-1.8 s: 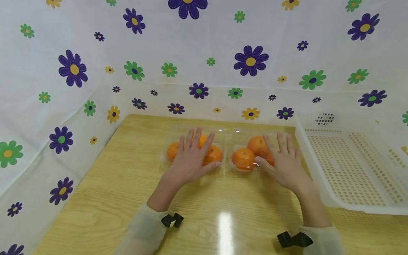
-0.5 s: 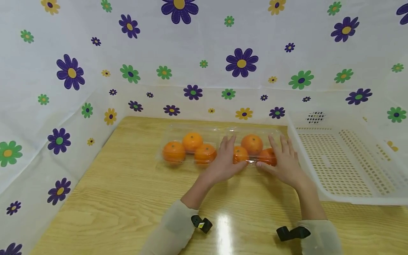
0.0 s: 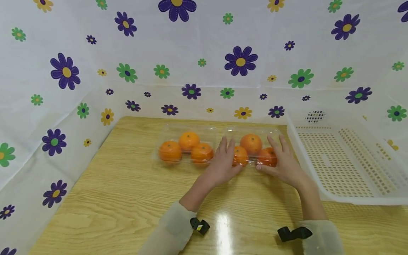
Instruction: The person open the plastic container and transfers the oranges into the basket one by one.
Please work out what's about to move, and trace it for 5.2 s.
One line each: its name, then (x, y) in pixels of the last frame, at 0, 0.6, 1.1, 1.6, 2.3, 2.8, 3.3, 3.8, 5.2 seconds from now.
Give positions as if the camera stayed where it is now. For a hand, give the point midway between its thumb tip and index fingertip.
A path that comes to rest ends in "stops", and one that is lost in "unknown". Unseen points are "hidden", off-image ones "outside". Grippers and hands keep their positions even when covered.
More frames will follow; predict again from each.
left hand: (229, 150) (225, 152) (222, 152) stops

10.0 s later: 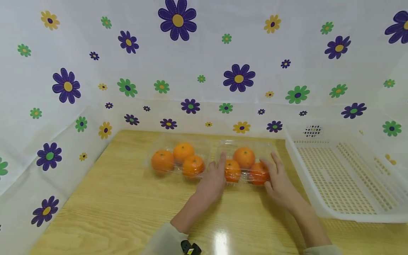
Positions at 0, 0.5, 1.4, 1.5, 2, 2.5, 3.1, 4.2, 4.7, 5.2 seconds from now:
left hand: (216, 161) (215, 162) (217, 164) (216, 163) (218, 165) (217, 165) (218, 166) (217, 166) (215, 167) (211, 168)
right hand: (254, 167) (254, 168) (256, 166) (255, 166) (257, 168) (257, 168) (259, 168) (262, 165) stops

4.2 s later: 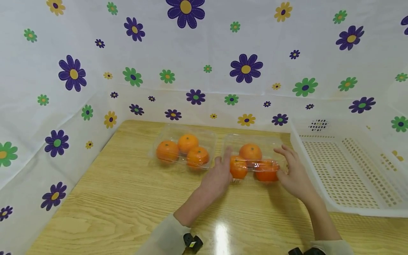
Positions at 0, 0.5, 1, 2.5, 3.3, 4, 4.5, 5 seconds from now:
left hand: (221, 158) (219, 159) (215, 160) (216, 166) (218, 165) (218, 166) (218, 169) (217, 173)
right hand: (266, 159) (266, 158) (268, 156) (271, 140) (269, 135) (266, 139) (264, 143) (264, 146)

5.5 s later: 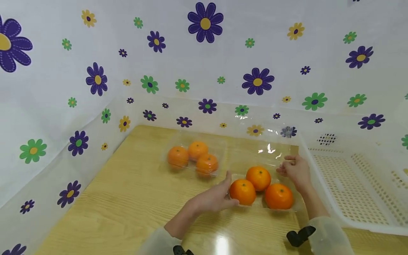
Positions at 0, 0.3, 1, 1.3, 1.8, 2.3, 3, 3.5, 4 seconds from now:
right hand: (273, 157) (272, 159) (273, 159) (273, 160) (272, 161) (274, 158) (274, 158) (268, 166) (265, 167)

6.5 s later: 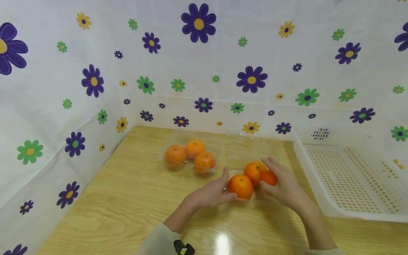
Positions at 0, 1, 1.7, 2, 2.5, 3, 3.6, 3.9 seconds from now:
orange: (270, 178) (285, 163) (324, 159) (334, 163) (338, 165) (340, 177) (338, 188) (337, 188)
right hand: (251, 168) (269, 151) (309, 145) (318, 146) (314, 154) (315, 161) (312, 170) (313, 173)

